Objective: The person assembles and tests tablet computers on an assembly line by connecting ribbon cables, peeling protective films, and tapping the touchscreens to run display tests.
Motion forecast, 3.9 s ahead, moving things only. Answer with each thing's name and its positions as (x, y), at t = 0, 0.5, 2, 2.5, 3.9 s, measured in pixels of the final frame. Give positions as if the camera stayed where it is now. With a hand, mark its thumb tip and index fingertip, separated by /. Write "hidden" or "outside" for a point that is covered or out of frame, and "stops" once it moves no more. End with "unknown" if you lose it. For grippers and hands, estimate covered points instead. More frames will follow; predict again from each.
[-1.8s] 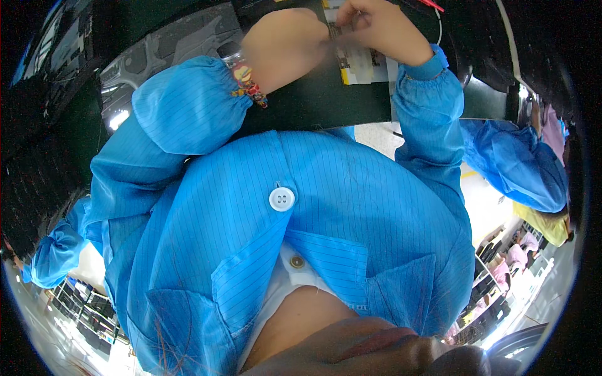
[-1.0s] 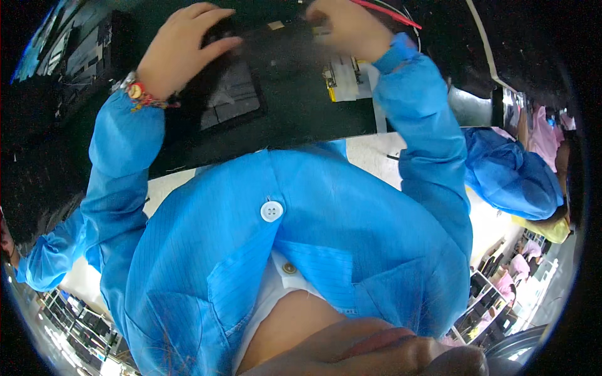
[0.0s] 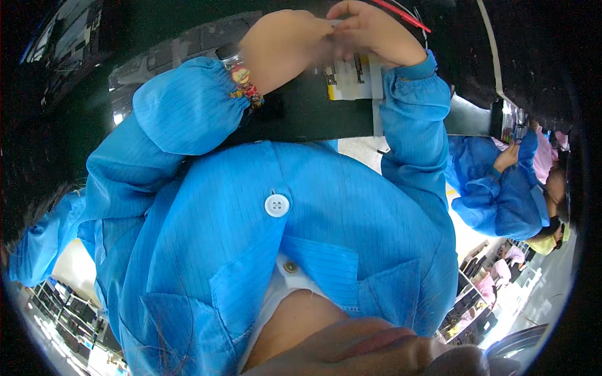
battery ribbon cable: (331, 33) (317, 47) (316, 49) (320, 52) hidden
left hand: (324, 46)/(325, 32) (303, 56)/(303, 43) (302, 56)/(299, 46) (309, 57)/(308, 46) (183, 25)/outside
right hand: (337, 30)/(327, 20) (337, 21)/(329, 23) (336, 25)/(328, 26) (336, 30)/(329, 27) (372, 45)/(360, 25)

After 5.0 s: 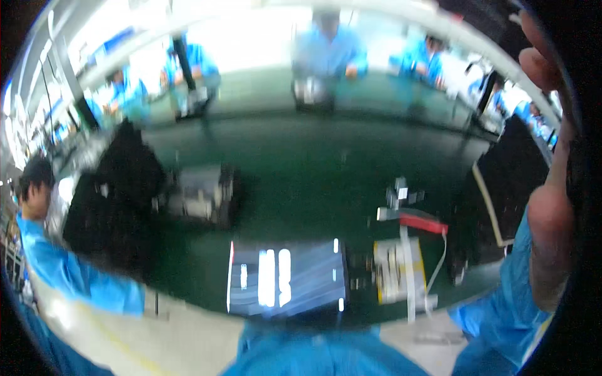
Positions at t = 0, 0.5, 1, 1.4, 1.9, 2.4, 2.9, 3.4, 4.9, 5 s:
tablet computer: (286, 279) (286, 279) (286, 279) (286, 279) (322, 262) (334, 256) (336, 256) (330, 238) (338, 235) (337, 236)
clear protective film: hidden hidden hidden hidden (330, 265) (334, 256) (336, 256) (330, 238) (337, 208) (363, 207)
right hand: (548, 265)/(556, 253) (509, 287)/(519, 276) (494, 332)/(516, 296) unknown

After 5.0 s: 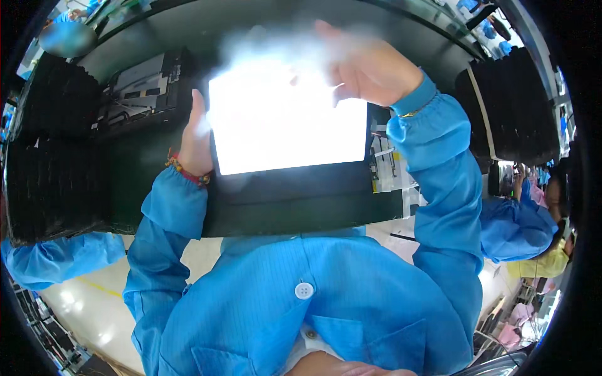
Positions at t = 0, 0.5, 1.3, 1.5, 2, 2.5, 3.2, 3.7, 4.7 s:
clear protective film: (301, 80) (305, 134) (384, 151) (391, 143) (373, 148) (297, 159) (281, 122) (288, 119) (289, 119)
left hand: (195, 91)/(235, 89) (198, 97)/(233, 93) (210, 89)/(243, 87) (201, 91)/(236, 89) (234, 104)/(239, 95) (196, 89)/(236, 87) (193, 88)/(241, 86) (202, 85)/(236, 86) (205, 88)/(239, 88)
right hand: (322, 22)/(289, 62) (332, 186)/(319, 176) (423, 110)/(427, 126) (439, 126)/(442, 140) (409, 156)/(413, 161) (314, 220)/(298, 212) (264, 139)/(261, 83) (365, 90)/(366, 68) (325, 184)/(331, 177)

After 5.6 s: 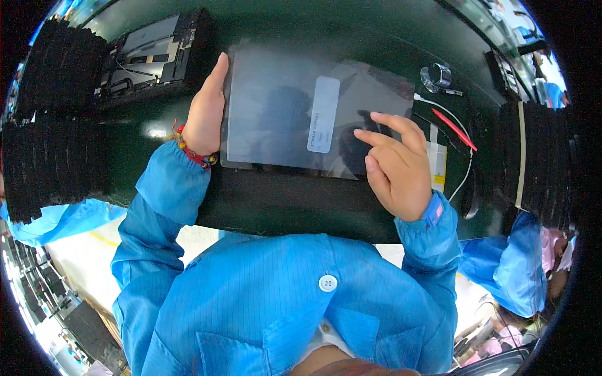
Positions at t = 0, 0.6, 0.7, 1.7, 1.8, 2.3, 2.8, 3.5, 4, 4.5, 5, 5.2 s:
tablet computer: (318, 113) (318, 114) (317, 113) (319, 111) (320, 111) (319, 110) (317, 113) (320, 107) (317, 106) (320, 110) (296, 106) (295, 103)
clear protective film: (318, 113) (318, 114) (317, 113) (319, 111) (320, 111) (319, 110) (317, 113) (320, 107) (317, 106) (320, 110) (296, 106) (295, 103)
black USB cable: (425, 119) (425, 119) (425, 119) (425, 119) (425, 119) (425, 119) (425, 119) (425, 119) (425, 119) (425, 119) (412, 109) (404, 116)
left hand: (225, 57)/(264, 61) (223, 55)/(263, 61) (222, 55)/(263, 61) (228, 57)/(264, 60) (222, 58)/(261, 62) (225, 59)/(261, 64) (235, 57)/(265, 62) (226, 52)/(259, 62) (223, 58)/(259, 67) (229, 55)/(263, 62) (204, 55)/(246, 56) (204, 54)/(247, 52)
right hand: (370, 159)/(376, 156) (415, 116)/(414, 112) (413, 116)/(412, 110) (381, 150)/(383, 153) (384, 145)/(391, 143) (344, 168)/(357, 151) (282, 204)/(287, 190) outside/(229, 364) (354, 321)/(350, 316) (380, 179)/(370, 174) (413, 114)/(414, 106) (412, 121)/(413, 113)

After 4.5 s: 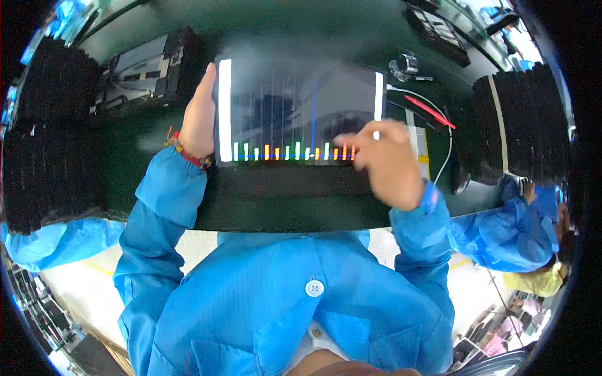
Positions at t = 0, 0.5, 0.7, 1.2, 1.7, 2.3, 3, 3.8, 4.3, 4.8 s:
tablet computer: (301, 110) (280, 110) (278, 108) (266, 108) (270, 106) (288, 106) (288, 104) (281, 110) (272, 113) (279, 109)
clear protective film: (301, 110) (280, 110) (278, 108) (266, 108) (270, 106) (288, 106) (288, 104) (281, 110) (272, 113) (279, 109)
black USB cable: (399, 105) (387, 101) (380, 107) (379, 118) (369, 118) (385, 116) (385, 116) (389, 91) (364, 119) (364, 116)
left hand: (215, 67)/(246, 73) (193, 68)/(231, 69) (194, 67)/(231, 64) (183, 69)/(213, 64) (184, 67)/(218, 62) (200, 65)/(234, 67) (203, 65)/(238, 68) (195, 71)/(232, 66) (187, 72)/(219, 66) (194, 69)/(229, 64)
right hand: (364, 163)/(354, 159) (388, 105)/(388, 97) (387, 109)/(387, 103) (384, 125)/(382, 114) (374, 123)/(373, 111) (461, 163)/(468, 155) (427, 129)/(432, 110) (384, 104)/(392, 94) (377, 117)/(374, 115) (374, 113)/(370, 110)

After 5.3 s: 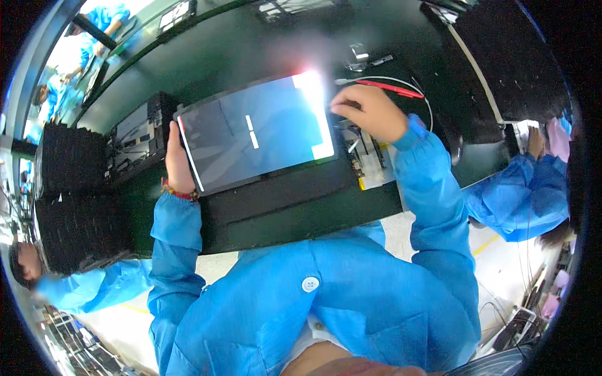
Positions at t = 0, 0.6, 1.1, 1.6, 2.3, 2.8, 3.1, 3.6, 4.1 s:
black USB cable: (346, 105) (355, 108) (355, 108) (350, 110) (344, 118) (344, 118) hidden hidden hidden
left hand: (177, 123)/(206, 115) (181, 121)/(207, 115) (179, 120)/(206, 113) (178, 123)/(204, 117) (178, 119)/(209, 113) (180, 120)/(207, 112) (173, 125)/(201, 114) (167, 125)/(187, 113) (165, 127)/(185, 116)
right hand: (338, 111)/(337, 106) (443, 129)/(446, 116) (345, 175)/(340, 155) (345, 119)/(336, 103) (318, 175)/(322, 170) (352, 88)/(349, 78) (342, 98)/(344, 93) (338, 118)/(335, 111) (339, 115)/(337, 108)

